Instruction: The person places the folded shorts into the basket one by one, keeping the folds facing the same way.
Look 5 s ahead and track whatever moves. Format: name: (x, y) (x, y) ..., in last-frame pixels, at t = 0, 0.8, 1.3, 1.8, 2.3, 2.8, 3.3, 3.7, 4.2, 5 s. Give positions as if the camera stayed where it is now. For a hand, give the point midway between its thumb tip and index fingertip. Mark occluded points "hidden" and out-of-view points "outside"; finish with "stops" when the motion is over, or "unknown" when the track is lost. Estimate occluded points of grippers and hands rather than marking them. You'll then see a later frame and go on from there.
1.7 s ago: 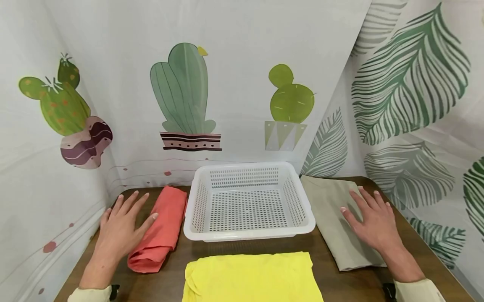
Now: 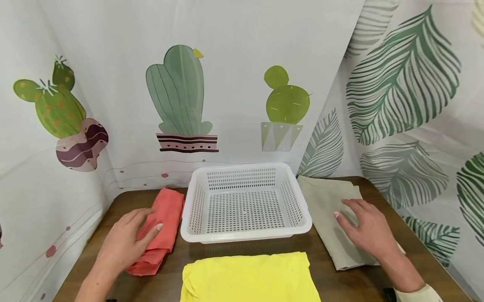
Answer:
left hand: (160, 219) (170, 230) (176, 235) (182, 242) (187, 249) (193, 255) (198, 256) (200, 259) (203, 261) (208, 267)
right hand: (342, 209) (333, 216) (330, 218) (325, 222) (318, 227) (314, 232) (310, 238) (306, 240) (299, 243) (294, 255)

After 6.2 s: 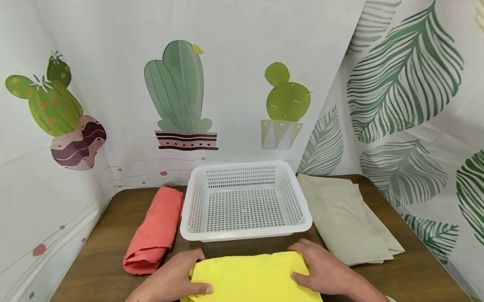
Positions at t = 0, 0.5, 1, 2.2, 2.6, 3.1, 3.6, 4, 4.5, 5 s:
folded yellow shorts: (250, 281) (250, 282) (252, 283) (253, 284) (254, 283) (255, 277) (255, 269) (255, 260) (254, 251) (252, 237)
left hand: (210, 279) (211, 280) (211, 279) (208, 279) (205, 277) (205, 264) (203, 253) (204, 242) (205, 232) (204, 221)
right hand: (291, 266) (294, 270) (297, 270) (302, 267) (305, 265) (307, 256) (307, 245) (307, 238) (305, 229) (304, 211)

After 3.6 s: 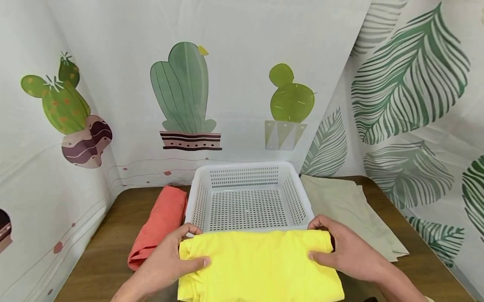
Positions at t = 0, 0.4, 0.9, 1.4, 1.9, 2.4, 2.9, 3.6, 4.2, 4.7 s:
folded yellow shorts: (258, 268) (258, 260) (257, 251) (256, 237) (255, 227) (255, 216) (252, 209) (251, 201) stops
left hand: (207, 252) (208, 241) (208, 231) (208, 220) (208, 210) (210, 202) (207, 194) (208, 187) (209, 182) (209, 183)
right hand: (310, 246) (311, 238) (309, 229) (307, 211) (305, 202) (306, 194) (302, 188) (299, 182) (297, 178) (294, 179)

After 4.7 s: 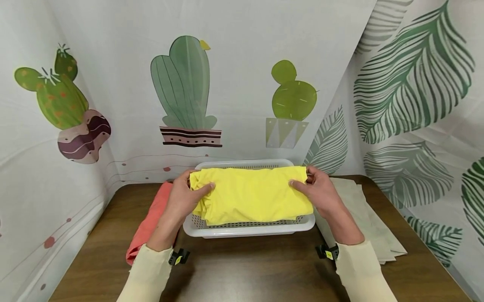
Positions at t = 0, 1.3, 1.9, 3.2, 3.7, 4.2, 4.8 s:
folded yellow shorts: (251, 195) (249, 199) (249, 201) (250, 203) (250, 204) stops
left hand: (209, 180) (210, 184) (211, 185) (214, 188) (215, 189) (216, 192) (216, 194)
right hand: (294, 178) (291, 184) (289, 185) (288, 186) (287, 186) (285, 189) (284, 189)

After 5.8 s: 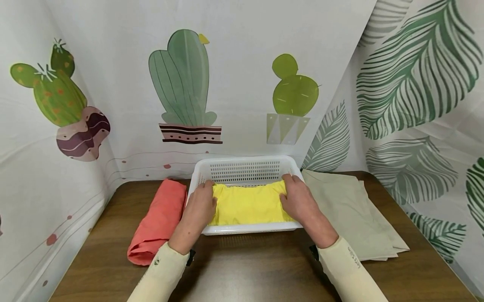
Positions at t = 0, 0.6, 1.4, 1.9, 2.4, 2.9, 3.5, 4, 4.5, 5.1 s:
left hand: (216, 192) (216, 191) (214, 190) (213, 189) (212, 190) (209, 190) (205, 195) (195, 195) (180, 196) (167, 197)
right hand: (285, 185) (286, 186) (286, 185) (287, 185) (289, 186) (290, 190) (295, 197) (297, 207) (297, 216) (298, 225)

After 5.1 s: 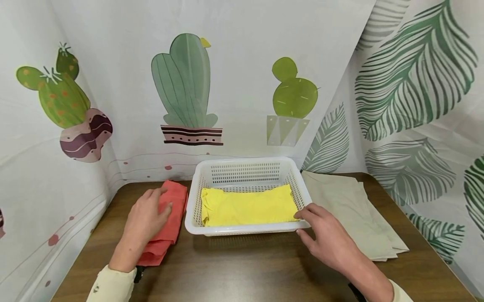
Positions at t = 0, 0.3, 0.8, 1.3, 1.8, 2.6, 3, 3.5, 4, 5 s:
folded coral red shorts: (164, 225) (164, 225) (164, 225) (165, 222) (168, 225) (167, 236) (169, 240) (173, 247) (177, 253) (186, 260)
left hand: (169, 197) (170, 201) (173, 207) (174, 210) (174, 212) (174, 220) (175, 223) (177, 227) (180, 232) (186, 242)

